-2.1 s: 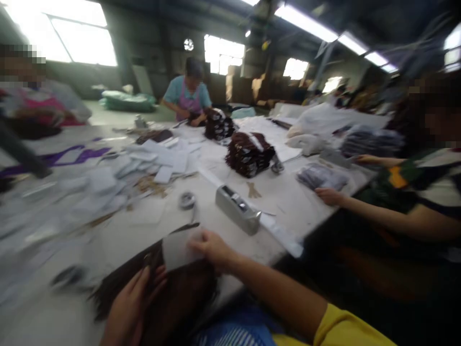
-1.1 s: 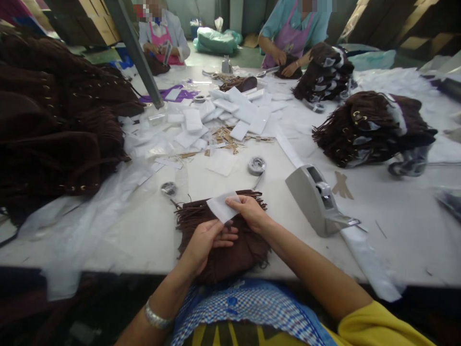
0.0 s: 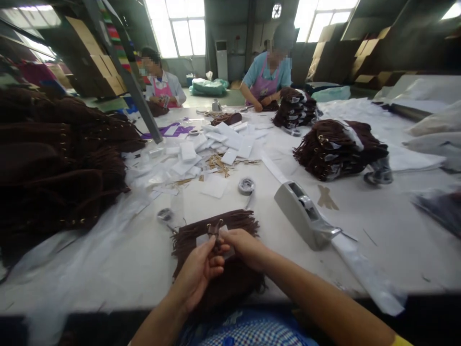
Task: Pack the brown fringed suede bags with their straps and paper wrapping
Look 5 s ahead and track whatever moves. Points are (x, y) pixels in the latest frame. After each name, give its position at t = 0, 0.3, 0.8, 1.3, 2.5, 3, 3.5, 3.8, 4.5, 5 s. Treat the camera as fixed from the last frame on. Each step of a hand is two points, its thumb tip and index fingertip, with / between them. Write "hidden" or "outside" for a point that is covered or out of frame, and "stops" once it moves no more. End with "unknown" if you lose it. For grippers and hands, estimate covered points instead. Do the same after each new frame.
brown fringed suede bag: (218, 258) (218, 260) (222, 267) stops
thin white wrapping sheet: (215, 243) (215, 243) (217, 252) (218, 254) (218, 250) (215, 256) stops
left hand: (216, 237)/(223, 239) (224, 243)/(230, 250) (206, 259)/(199, 257) (217, 248)/(212, 246) (217, 266)/(222, 251) (210, 267)/(209, 254) (220, 268)/(214, 254) (219, 260)/(213, 251) stops
right hand: (217, 229)/(219, 245) (220, 230)/(221, 244) (221, 243)/(215, 249) (231, 240)/(219, 250) (221, 252)/(223, 256) (223, 261)/(221, 254) unknown

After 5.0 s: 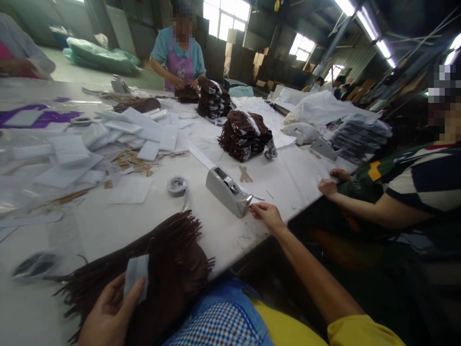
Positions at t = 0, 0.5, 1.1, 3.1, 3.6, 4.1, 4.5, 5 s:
thin white wrapping sheet: (136, 277) (117, 287) (119, 292) hidden hidden hidden (111, 304) (113, 301)
left hand: (143, 275)/(133, 268) (139, 280)/(135, 269) (138, 286)/(134, 276) unknown
right hand: (248, 206)/(248, 208) (134, 269)/(142, 276) (128, 275)/(152, 274) (252, 193)/(251, 196) (255, 197)/(254, 202) (243, 208)/(245, 211) (140, 296)/(141, 278) (133, 296)/(150, 280)

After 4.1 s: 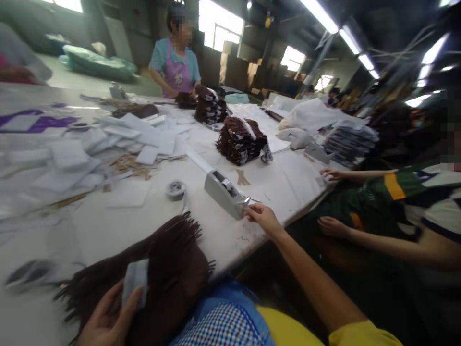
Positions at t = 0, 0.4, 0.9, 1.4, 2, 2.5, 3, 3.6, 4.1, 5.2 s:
brown fringed suede bag: (144, 284) (144, 284) (144, 284) (144, 284) (144, 284) (143, 292) (151, 277) (151, 258) (151, 256) (156, 266)
thin white wrapping sheet: hidden (124, 294) (125, 293) (125, 289) (128, 266) stops
coiled plastic-wrapped strap: (176, 190) (176, 190) (176, 190) (176, 190) (176, 190) (176, 190) (180, 188) (160, 240) (161, 237) hidden
right hand: (244, 207)/(246, 210) (149, 289)/(148, 273) (141, 290)/(156, 276) (149, 281)/(150, 254) (178, 324)/(159, 313) (182, 323)/(170, 315) (178, 184)/(182, 178) (146, 236)/(148, 242) (160, 228)/(152, 230) (159, 232)/(151, 220)

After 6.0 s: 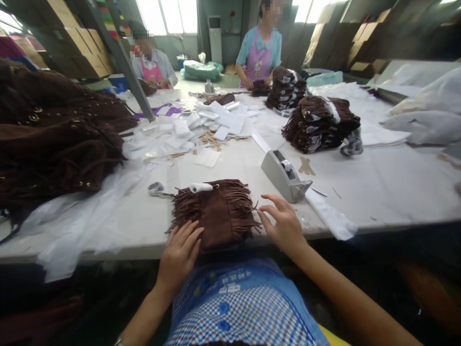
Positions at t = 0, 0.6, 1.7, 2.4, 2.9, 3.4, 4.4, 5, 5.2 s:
left hand: (197, 242)/(203, 229) (218, 232)/(221, 214) unknown
right hand: (258, 213)/(256, 213) (257, 219)/(258, 214) (250, 201)/(251, 200) (262, 224)/(265, 222) (218, 243)/(213, 218) (221, 240)/(215, 219) (223, 238)/(215, 218) unknown

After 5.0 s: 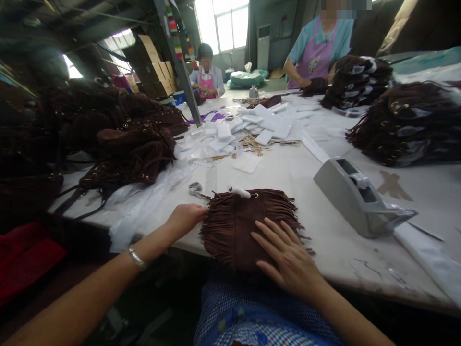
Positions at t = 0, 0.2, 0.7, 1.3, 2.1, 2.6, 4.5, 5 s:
left hand: (206, 216)/(205, 216) (202, 214)/(208, 211) (219, 222)/(232, 217) (218, 208)/(231, 202) (228, 252)/(238, 250) (240, 253)/(249, 242) unknown

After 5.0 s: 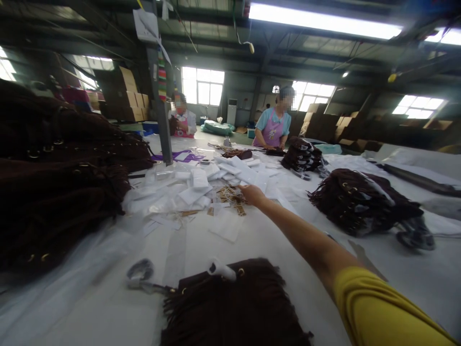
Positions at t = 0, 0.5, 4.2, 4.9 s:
white rectangular foam packet: (246, 186) (248, 230) outside outside
right hand: (240, 192)/(239, 186) (268, 230)/(266, 218) outside/(304, 343) outside

